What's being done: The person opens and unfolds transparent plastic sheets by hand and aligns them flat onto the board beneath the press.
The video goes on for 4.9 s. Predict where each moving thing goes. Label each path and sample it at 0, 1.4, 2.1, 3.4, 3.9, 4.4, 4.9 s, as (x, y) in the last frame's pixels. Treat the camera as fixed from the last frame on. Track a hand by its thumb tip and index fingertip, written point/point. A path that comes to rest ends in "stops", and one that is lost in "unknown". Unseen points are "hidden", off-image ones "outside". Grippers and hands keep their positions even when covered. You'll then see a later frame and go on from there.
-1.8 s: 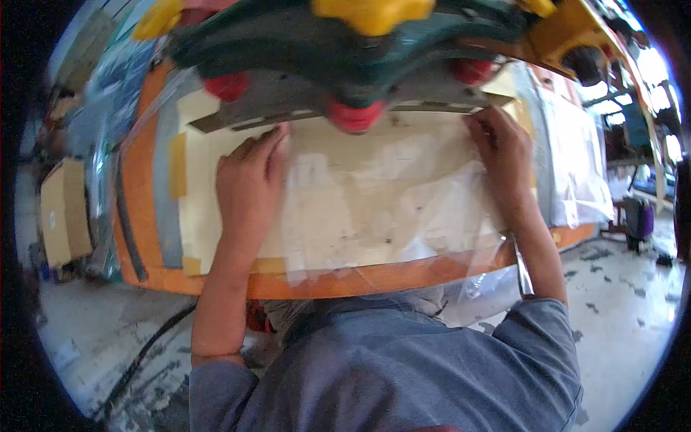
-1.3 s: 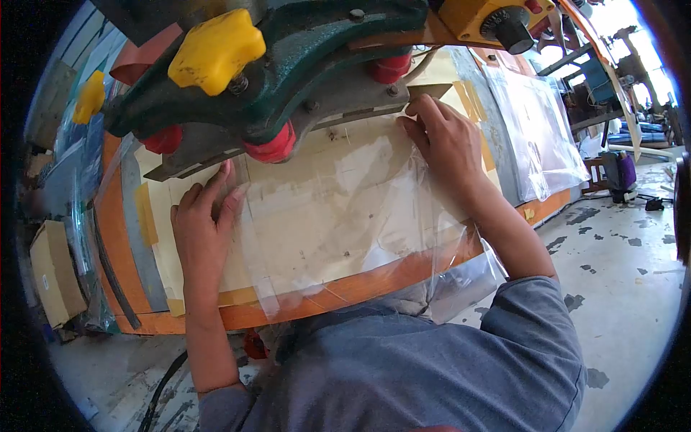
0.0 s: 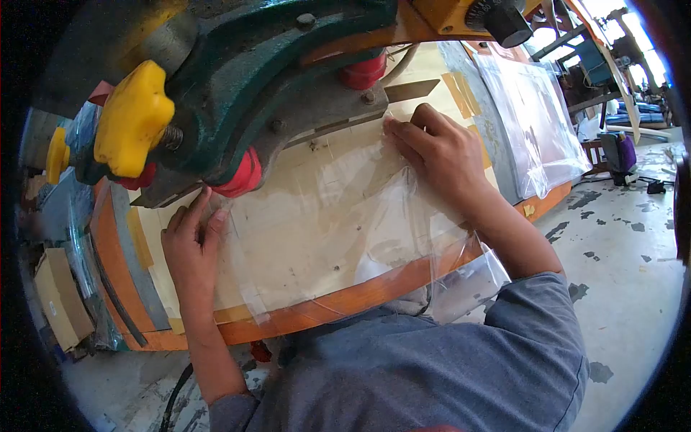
clear plastic sheet: (333, 225) (323, 229) (326, 238) (326, 275) stops
left hand: (221, 213)/(209, 187) (223, 215)/(206, 186) (220, 215)/(209, 195) (263, 323)/(254, 304) stops
right hand: (400, 143)/(393, 128) (394, 134)/(391, 122) (396, 133)/(393, 124) (410, 268)/(409, 210) (414, 261)/(415, 218) (416, 256)/(416, 221) (420, 254)/(419, 221)

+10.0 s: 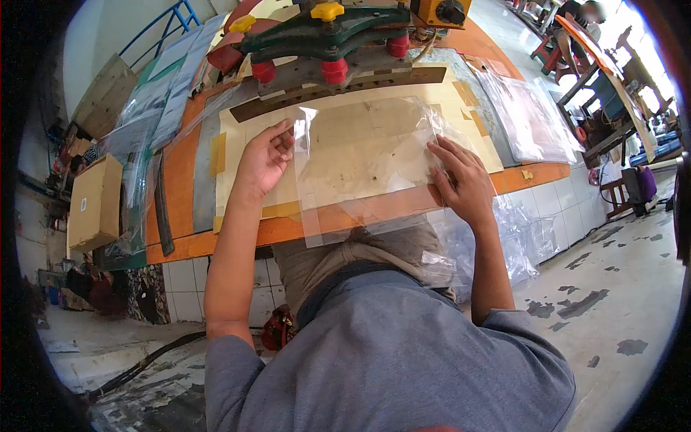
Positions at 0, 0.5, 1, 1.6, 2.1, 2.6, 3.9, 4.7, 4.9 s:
clear plastic sheet: (373, 165) (373, 167) (376, 170) (388, 183) (362, 204) (358, 180) (331, 202) (369, 219) (359, 244)
left hand: (281, 123)/(288, 123) (307, 132)/(305, 126) (316, 142)/(318, 134) (339, 187)/(351, 179) (276, 179)/(276, 173) (251, 180)/(252, 171) (345, 238)/(338, 210) (256, 253)/(276, 229) (269, 262)/(335, 270)

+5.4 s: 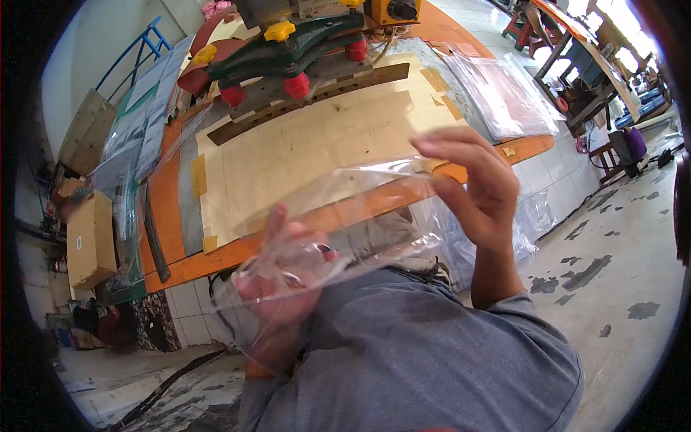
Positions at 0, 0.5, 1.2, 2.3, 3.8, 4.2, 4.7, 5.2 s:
clear plastic sheet: (329, 238) (296, 225) (337, 235) (397, 214) (398, 230) (394, 232) (390, 237) (393, 245)
left hand: (218, 280)/(270, 197) (187, 275)/(202, 210) (226, 257)/(256, 261) (295, 260)/(307, 248) (388, 239)/(402, 214) (395, 239)/(400, 222) (396, 248)/(389, 229) (315, 254)/(304, 247)
right hand: (428, 185)/(420, 155) (380, 259)/(380, 197) (466, 154)/(455, 163) (547, 133)/(533, 125) (409, 265)/(413, 196) (403, 241)/(405, 213) (406, 235)/(410, 219) (534, 174)/(545, 164)

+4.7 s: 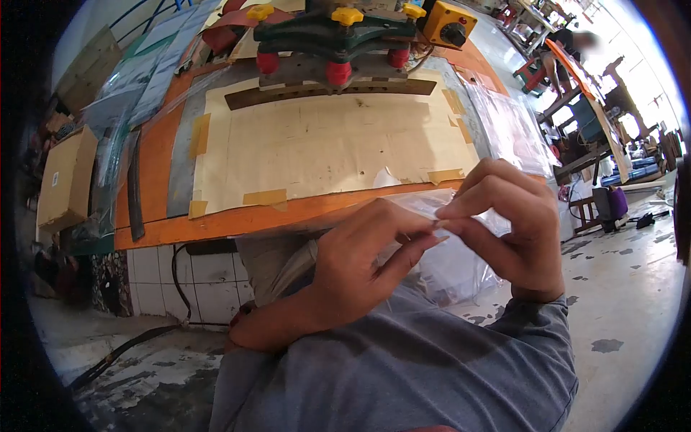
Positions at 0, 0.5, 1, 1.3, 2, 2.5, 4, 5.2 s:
clear plastic sheet: (426, 232) (435, 239) (432, 258) (412, 273) (366, 196) (344, 211) (357, 207) (368, 217)
left hand: (425, 244)/(425, 225) (331, 239)/(324, 229) (283, 231)/(270, 219) (232, 178)/(196, 129) (331, 141)/(306, 134) (309, 158)/(293, 155) (299, 161)/(297, 150) (246, 169)/(263, 164)
right hand: (446, 232)/(455, 218) (565, 200)/(569, 194) (589, 207)/(587, 206) (589, 226)/(581, 198) (381, 184)/(391, 140) (365, 160)/(386, 149) (377, 154)/(378, 149) (421, 185)/(425, 172)

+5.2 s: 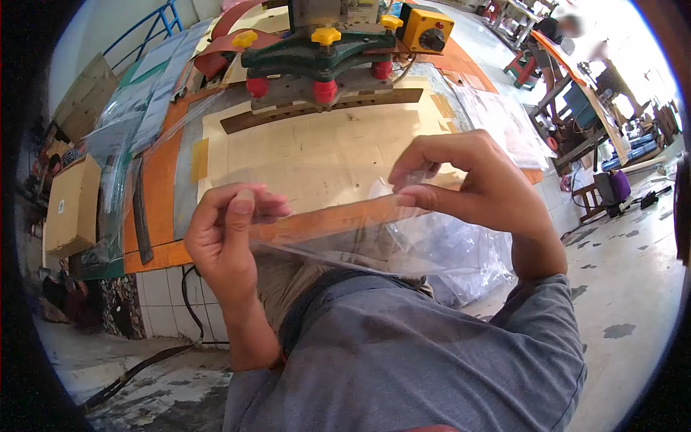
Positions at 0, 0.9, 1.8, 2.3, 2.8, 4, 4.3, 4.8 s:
clear plastic sheet: (356, 227) (338, 233) (333, 226) (331, 224) (338, 222) stops
left hand: (242, 192)/(258, 186) (218, 206)/(230, 199) (198, 210)/(209, 201) (207, 210)/(219, 202) (207, 205)/(218, 199) (207, 210)/(216, 200) stops
right hand: (404, 192)/(408, 180) (418, 231)/(412, 186) (440, 197)/(443, 194) (436, 201)/(446, 200) (433, 202)/(443, 194) (441, 198)/(453, 198) (446, 193)/(455, 189) (442, 195)/(438, 188)

